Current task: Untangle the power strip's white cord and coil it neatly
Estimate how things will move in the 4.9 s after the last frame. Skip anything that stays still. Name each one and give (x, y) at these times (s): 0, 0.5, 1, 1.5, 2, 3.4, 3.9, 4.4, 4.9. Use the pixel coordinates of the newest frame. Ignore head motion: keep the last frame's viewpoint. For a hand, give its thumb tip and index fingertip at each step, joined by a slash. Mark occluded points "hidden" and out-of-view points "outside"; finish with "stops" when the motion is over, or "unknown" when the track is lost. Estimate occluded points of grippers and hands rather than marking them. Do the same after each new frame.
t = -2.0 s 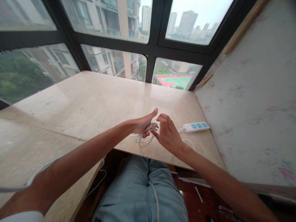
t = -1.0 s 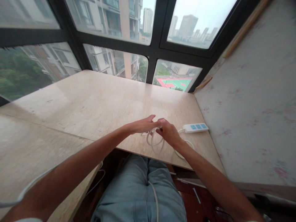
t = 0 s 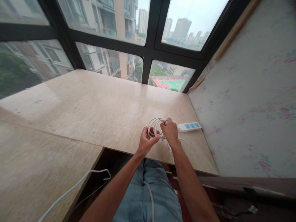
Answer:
white power strip with cord: (156, 128) (153, 130) (154, 132) (155, 131) (154, 135) (154, 136) stops
left hand: (161, 136)/(154, 131) (149, 125)/(152, 126) (143, 121)/(147, 130) (145, 131)/(147, 130) (144, 133)/(146, 129) (144, 132)/(147, 133) (145, 130)/(148, 131) (146, 126)/(147, 130) (146, 126)/(148, 132)
right hand: (163, 123)/(164, 122) (157, 129)/(160, 126) (154, 130)/(154, 129) (154, 127)/(157, 128) (155, 129)/(157, 131) (157, 130)/(155, 129) (155, 129)/(153, 130) (155, 131)/(154, 126) (155, 130)/(154, 123)

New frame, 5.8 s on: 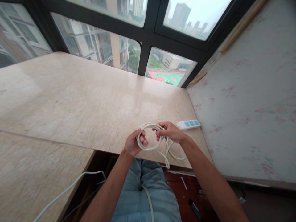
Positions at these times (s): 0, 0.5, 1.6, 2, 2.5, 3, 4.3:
white power strip with cord: (150, 136) (153, 127) (156, 132) (156, 131) (157, 131) (153, 131) (163, 139)
left hand: (141, 128)/(143, 134) (144, 121)/(151, 117) (144, 123)/(151, 124) (143, 121)/(150, 126) (150, 117)/(154, 124) (143, 120)/(147, 125) (158, 122)/(158, 129)
right hand: (155, 133)/(153, 131) (158, 124)/(158, 123) (170, 132)/(170, 127) (166, 132)/(167, 128) (166, 136)/(166, 130) (158, 140)/(161, 130) (161, 132)/(159, 132)

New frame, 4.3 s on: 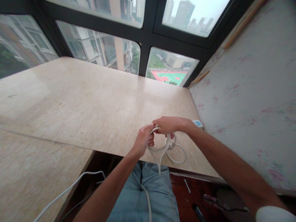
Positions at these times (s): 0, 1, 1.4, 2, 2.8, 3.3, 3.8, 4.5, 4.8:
white power strip with cord: (160, 141) (174, 108) (175, 118) (178, 120) (158, 127) (157, 135) (155, 134) (156, 132) (156, 132)
left hand: (155, 123)/(155, 131) (158, 128)/(158, 132) (145, 115)/(146, 118) (144, 121)/(149, 121) (157, 127)/(149, 122) (155, 127)/(154, 127) (145, 126)/(149, 128) (138, 124)/(148, 125) (135, 125)/(149, 123)
right hand: (158, 133)/(157, 134) (174, 99)/(176, 102) (176, 110)/(178, 113) (176, 116)/(178, 124) (161, 129)/(161, 130) (159, 131)/(161, 125) (159, 128)/(157, 125) (137, 141)/(140, 136) (141, 140)/(142, 136)

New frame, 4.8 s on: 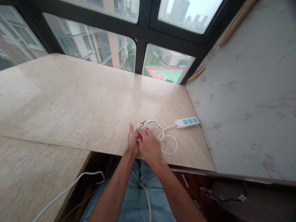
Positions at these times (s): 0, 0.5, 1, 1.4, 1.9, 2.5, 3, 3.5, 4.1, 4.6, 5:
white power strip with cord: (154, 130) (155, 129) (153, 132) (153, 132) (155, 131) (149, 134) (151, 130) (146, 129) (129, 120) (96, 124) (94, 123)
left hand: (133, 124)/(146, 121) (131, 124)/(147, 122) (150, 132)/(147, 127) (148, 132)/(147, 127) (148, 130)/(147, 127) (143, 127)/(146, 128) (138, 126)/(146, 128) (128, 123)/(138, 125) (107, 109)/(119, 113) (44, 98)/(60, 103) (41, 102)/(54, 109)
right hand: (140, 139)/(140, 135) (143, 134)/(144, 133) (165, 122)/(166, 120) (185, 115)/(190, 114) (206, 107)/(209, 108) (148, 130)/(147, 130) (143, 134)/(142, 135) (151, 144)/(152, 141) (162, 132)/(158, 132) (160, 112)/(157, 113) (159, 116)/(157, 118)

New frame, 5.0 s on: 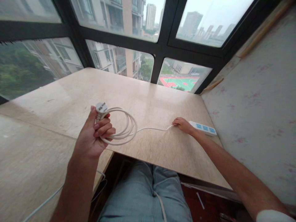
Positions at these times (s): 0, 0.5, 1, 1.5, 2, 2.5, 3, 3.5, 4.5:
white power strip with cord: (120, 126) (123, 123) (132, 132) (141, 141) (154, 153) (156, 155) (159, 151) (160, 128) (171, 124)
left hand: (93, 108)/(104, 113) (94, 105)/(106, 111) (116, 112)/(124, 120) (137, 121)/(141, 130) (153, 125)/(155, 142) (146, 123)/(161, 142) (152, 127)/(159, 132) (155, 133)/(157, 129) (171, 124)/(165, 124)
right hand: (175, 124)/(173, 126) (164, 134)/(165, 136) (180, 142)/(174, 139) (182, 153)/(176, 146) (155, 149)/(147, 125) (155, 142)/(150, 134) (157, 139)/(155, 136) (166, 123)/(164, 123) unknown

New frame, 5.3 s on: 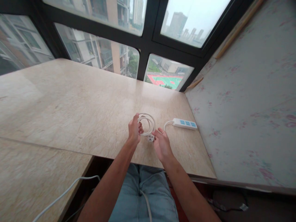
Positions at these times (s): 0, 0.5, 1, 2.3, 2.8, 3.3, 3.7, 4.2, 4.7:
white power strip with cord: (147, 125) (149, 130) (156, 130) (166, 123) (152, 127) (146, 130) (145, 130) (147, 136) (150, 138)
left hand: (139, 112)/(138, 121) (152, 114)/(147, 121) unknown
right hand: (153, 132)/(155, 128) (150, 124)/(153, 108) (154, 125)/(151, 124) (173, 116)/(173, 122) (157, 125)/(156, 129) (154, 129)/(157, 124) (163, 128)/(163, 133) (161, 130)/(161, 133) (165, 138)/(168, 141)

